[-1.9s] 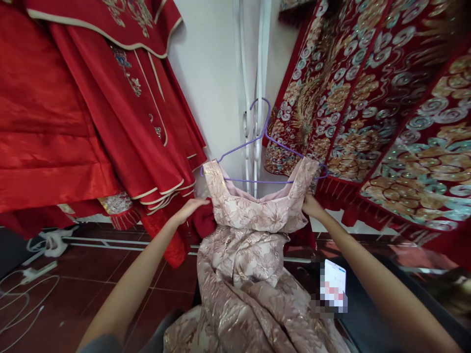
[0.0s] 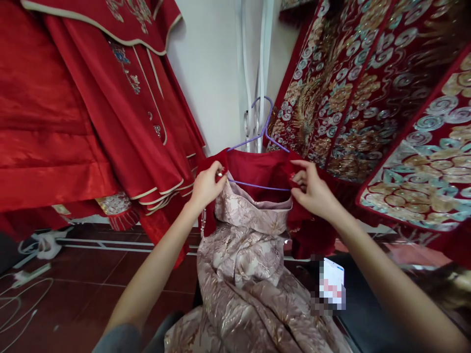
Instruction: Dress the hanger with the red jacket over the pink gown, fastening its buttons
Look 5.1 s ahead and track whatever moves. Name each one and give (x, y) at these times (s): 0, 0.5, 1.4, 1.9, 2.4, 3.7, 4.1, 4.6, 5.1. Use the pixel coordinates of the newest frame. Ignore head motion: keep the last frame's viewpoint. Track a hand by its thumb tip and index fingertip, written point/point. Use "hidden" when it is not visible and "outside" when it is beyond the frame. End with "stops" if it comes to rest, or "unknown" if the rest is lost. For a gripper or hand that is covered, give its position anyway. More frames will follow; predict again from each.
red velvet jacket: (259, 172) (264, 194) (262, 200) (261, 202) (263, 203) (262, 203) (262, 198) (260, 198) (257, 197)
left hand: (227, 174)/(225, 174) (253, 192)/(249, 185) (259, 192)/(257, 188) (259, 190)/(258, 190) (259, 189)/(259, 192) (223, 208)/(231, 208) (222, 207)/(228, 203) (229, 207)/(228, 202) (232, 205)/(230, 202)
right hand: (293, 189)/(291, 163) (270, 193)/(276, 179) (267, 188)/(262, 183) (262, 188)/(264, 183) (263, 189)/(267, 172) (249, 243)/(249, 231) (241, 210)/(240, 207) (236, 203)/(233, 202) (235, 199)/(232, 199)

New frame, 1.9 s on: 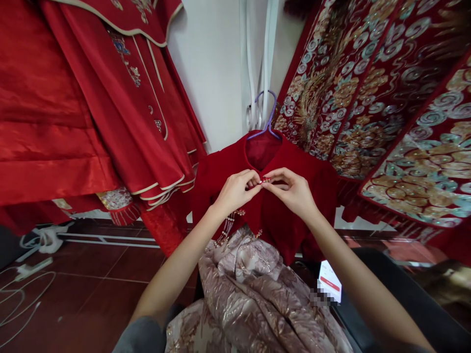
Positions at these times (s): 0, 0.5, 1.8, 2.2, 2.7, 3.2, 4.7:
left hand: (261, 187)/(260, 186) (261, 185)/(261, 188) (225, 205)/(232, 204) (224, 204)/(230, 199) (231, 203)/(230, 199) (234, 201)/(232, 199) (222, 224)/(212, 215)
right hand: (265, 185)/(267, 179) (266, 186)/(270, 169) (251, 239)/(251, 227) (244, 206)/(242, 204) (238, 200)/(235, 198) (237, 196)/(234, 195) (248, 236)/(247, 235)

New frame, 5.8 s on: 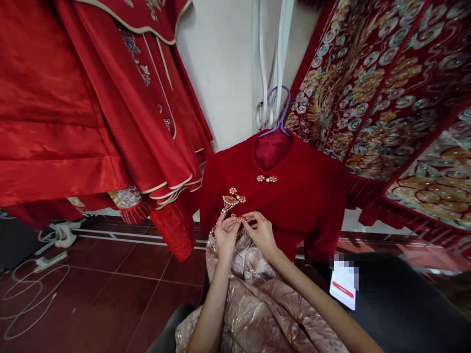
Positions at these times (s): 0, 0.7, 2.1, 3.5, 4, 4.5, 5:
left hand: (238, 221)/(226, 212) (237, 221)/(227, 211) (239, 225)/(240, 219) (241, 197)/(239, 193) (242, 193)/(242, 193) (272, 182)/(270, 178) (272, 179)/(271, 182)
right hand: (244, 220)/(243, 218) (243, 220)/(244, 219) (267, 227)/(263, 224) (268, 231)/(263, 228) (268, 231)/(264, 229) (271, 229)/(266, 227) (282, 209)/(277, 207)

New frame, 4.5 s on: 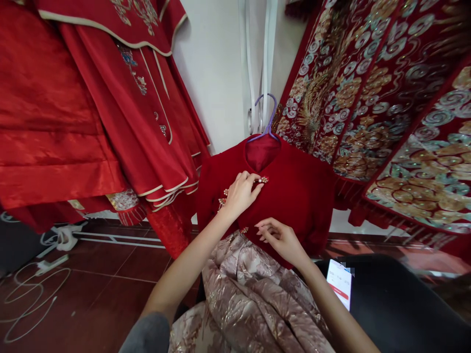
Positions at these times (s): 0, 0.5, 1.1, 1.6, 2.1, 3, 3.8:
pink brocade gown: (249, 292) (249, 292) (249, 292) (249, 292) (249, 292) (249, 259) (252, 268)
red velvet jacket: (266, 198) (265, 196) (264, 173) (269, 168) (305, 253) (261, 210) (261, 210)
left hand: (262, 184)/(261, 180) (262, 181)/(261, 184) (223, 175)/(224, 155) (205, 172)/(208, 171) (220, 211)/(219, 211) (212, 161)/(213, 167) (238, 168)/(242, 170)
right hand: (261, 230)/(257, 228) (271, 211)/(267, 209) (280, 183)/(299, 155) unknown

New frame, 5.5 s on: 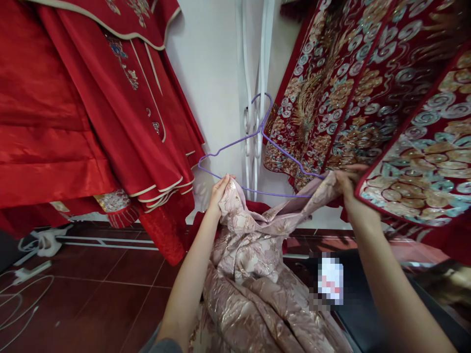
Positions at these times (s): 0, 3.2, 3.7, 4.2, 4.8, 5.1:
pink brocade gown: (252, 270) (247, 258) stops
red velvet jacket: (256, 208) (204, 216) (251, 192) (260, 188) (266, 168) (268, 168)
left hand: (230, 176)/(234, 179) (210, 183)/(212, 184) (213, 179)/(215, 178) (214, 176)/(215, 176) (202, 140)/(202, 142) (198, 150)/(196, 148)

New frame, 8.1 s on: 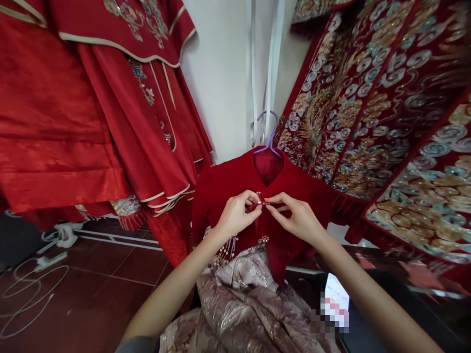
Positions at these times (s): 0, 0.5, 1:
red velvet jacket: (263, 208) (267, 219) (269, 223)

